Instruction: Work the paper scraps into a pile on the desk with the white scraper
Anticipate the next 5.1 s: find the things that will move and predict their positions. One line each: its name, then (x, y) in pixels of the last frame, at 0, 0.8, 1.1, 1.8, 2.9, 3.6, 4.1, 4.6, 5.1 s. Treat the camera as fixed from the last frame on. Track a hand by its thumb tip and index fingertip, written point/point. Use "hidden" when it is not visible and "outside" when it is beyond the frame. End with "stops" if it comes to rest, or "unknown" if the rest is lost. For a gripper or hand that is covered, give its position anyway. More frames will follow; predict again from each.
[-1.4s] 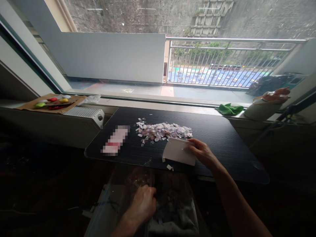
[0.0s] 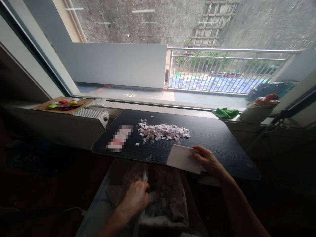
white plastic scraper: (184, 159) (151, 144) (153, 144) (160, 146) (160, 147) (161, 146) (156, 147) (161, 157) (192, 143)
clear plastic bin with bags: (137, 201) (130, 198) (130, 199) (130, 200) (130, 199) (128, 196) (125, 199) (125, 198) (138, 196)
left hand: (143, 193)/(148, 195) (135, 194)/(141, 191) (134, 195)/(141, 184) (133, 193)/(141, 181) (134, 197)/(144, 193) (132, 194)/(141, 191) (128, 197)/(138, 189) (129, 196)/(140, 190) (144, 192)/(150, 189)
right hand: (193, 153)/(190, 150) (160, 141)/(155, 138) (163, 142)/(159, 138) (169, 144)/(169, 138) (174, 179)/(179, 186) (166, 151)/(168, 136) (161, 141)/(157, 140) (166, 149)/(161, 148) (197, 142)/(197, 136)

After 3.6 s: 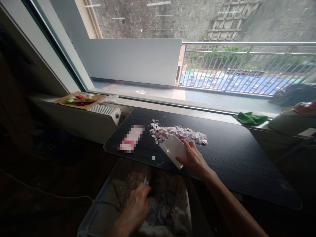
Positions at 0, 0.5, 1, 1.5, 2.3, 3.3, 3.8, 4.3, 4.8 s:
white plastic scraper: (174, 151) (169, 151) (175, 163) (211, 151) (204, 150) (200, 155) (183, 157) (178, 158) (178, 146)
clear plastic bin with bags: (137, 201) (135, 203) (134, 202) (148, 201) (147, 200) (147, 202) (147, 203) (154, 205) (155, 205)
left hand: (142, 200)/(151, 197) (137, 201)/(148, 194) (139, 201)/(149, 195) (154, 198)/(160, 195) (153, 197)/(159, 194) (154, 196)/(159, 195) (154, 197)/(159, 197) (161, 203)/(165, 199) (162, 201)/(165, 199)
right hand: (180, 156)/(181, 140) (175, 145)/(170, 143) (180, 156)/(174, 153) (218, 151)/(217, 144) (211, 150)/(209, 143) (207, 153)/(206, 146) (193, 155)/(191, 147) (186, 156)/(183, 148) (184, 145)/(182, 137)

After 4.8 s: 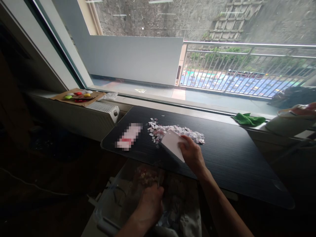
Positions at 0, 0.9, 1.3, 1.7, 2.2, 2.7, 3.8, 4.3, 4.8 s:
white plastic scraper: (174, 145) (166, 166) (166, 166) (163, 156) (203, 146) (197, 145) (196, 151) (196, 157) (192, 164)
clear plastic bin with bags: (150, 203) (151, 203) (151, 203) (151, 204) (142, 200) (141, 200) stops
left hand: (158, 200)/(161, 197) (158, 198)/(162, 196) (159, 198)/(162, 195) (158, 199)/(162, 196) (147, 197)/(154, 195) (149, 198)/(155, 196) (149, 198)/(155, 195) (149, 197)/(155, 194) (147, 192)/(154, 188)
right hand: (181, 144)/(179, 137) (176, 162)/(173, 153) (176, 161)/(172, 153) (171, 157)/(167, 148) (211, 148)/(208, 140) (206, 147)/(202, 139) (204, 151)/(200, 143) (206, 157)/(202, 150) (200, 161)/(196, 153)

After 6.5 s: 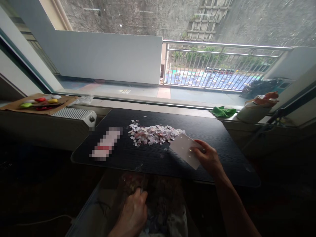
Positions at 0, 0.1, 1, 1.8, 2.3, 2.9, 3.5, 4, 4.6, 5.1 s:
white plastic scraper: (186, 150) (189, 146) (171, 160) (170, 156) (164, 163) (149, 166) (182, 152) (165, 153) (157, 149) (151, 142)
clear plastic bin with bags: (132, 208) (132, 208) (132, 214) (140, 212) (139, 212) (140, 211) (138, 211) stops
left hand: (140, 204)/(146, 202) (140, 204)/(147, 201) (142, 204)/(147, 202) (147, 208)/(151, 203) (147, 206)/(151, 205) stops
right hand: (194, 148)/(192, 141) (196, 145)/(195, 139) (180, 156)/(177, 149) (177, 153)/(175, 144) (172, 159)/(170, 152) (156, 161)/(154, 154) (188, 149)/(189, 143) (171, 150)/(170, 143) (162, 148)/(162, 140) (159, 142)/(156, 135)

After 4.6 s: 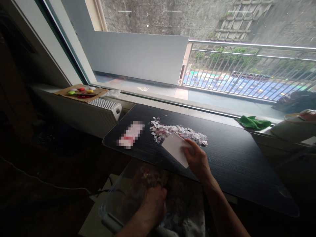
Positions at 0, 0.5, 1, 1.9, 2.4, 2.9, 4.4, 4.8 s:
white plastic scraper: (177, 149) (173, 141) (169, 141) (183, 152) (176, 161) (170, 167) (198, 149) (200, 152)
clear plastic bin with bags: (154, 200) (153, 200) (153, 200) (149, 202) (153, 203) (153, 203) (144, 196) (144, 197)
left hand: (161, 201)/(164, 199) (160, 200)/(163, 198) (159, 200)/(162, 197) (154, 201)/(159, 198) (162, 202)/(164, 200) (163, 202)/(165, 199) (149, 198)/(154, 196) (149, 198)/(155, 194)
right hand: (184, 148)/(183, 140) (181, 142)/(177, 135) (179, 143)/(174, 136) (192, 151)/(189, 145) (183, 160)/(181, 154) (180, 163)/(177, 157) (207, 151)/(203, 143) (210, 154)/(205, 147)

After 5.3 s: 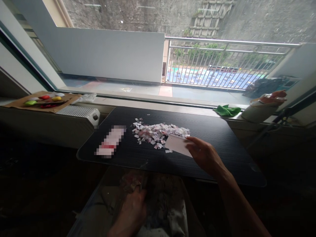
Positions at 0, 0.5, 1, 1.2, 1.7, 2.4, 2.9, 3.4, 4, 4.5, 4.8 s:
white plastic scraper: (179, 145) (175, 144) (183, 146) (182, 147) (186, 151) (183, 147) (183, 156) (163, 167) (179, 153) (174, 151) (177, 150)
clear plastic bin with bags: (134, 206) (134, 207) (134, 207) (134, 207) (133, 210) (147, 211) (149, 210) (151, 209) (139, 211) (141, 206) (137, 207)
left hand: (140, 203)/(145, 200) (140, 203)/(146, 199) (140, 203)/(146, 199) (140, 202)/(146, 200) (140, 203)/(147, 200) (155, 209)/(158, 202) (156, 207)/(158, 202) (158, 206)/(160, 200) (144, 207)/(149, 201) (145, 209)/(148, 201) (141, 208)/(146, 201)
right hand: (188, 146)/(183, 139) (186, 144)/(180, 138) (194, 147)/(188, 141) (191, 146)/(186, 140) (195, 149)/(190, 143) (193, 148)/(188, 140) (192, 154)/(188, 146) (171, 162)/(167, 156) (186, 153)/(186, 146) (182, 151)/(179, 144) (185, 149)/(182, 142)

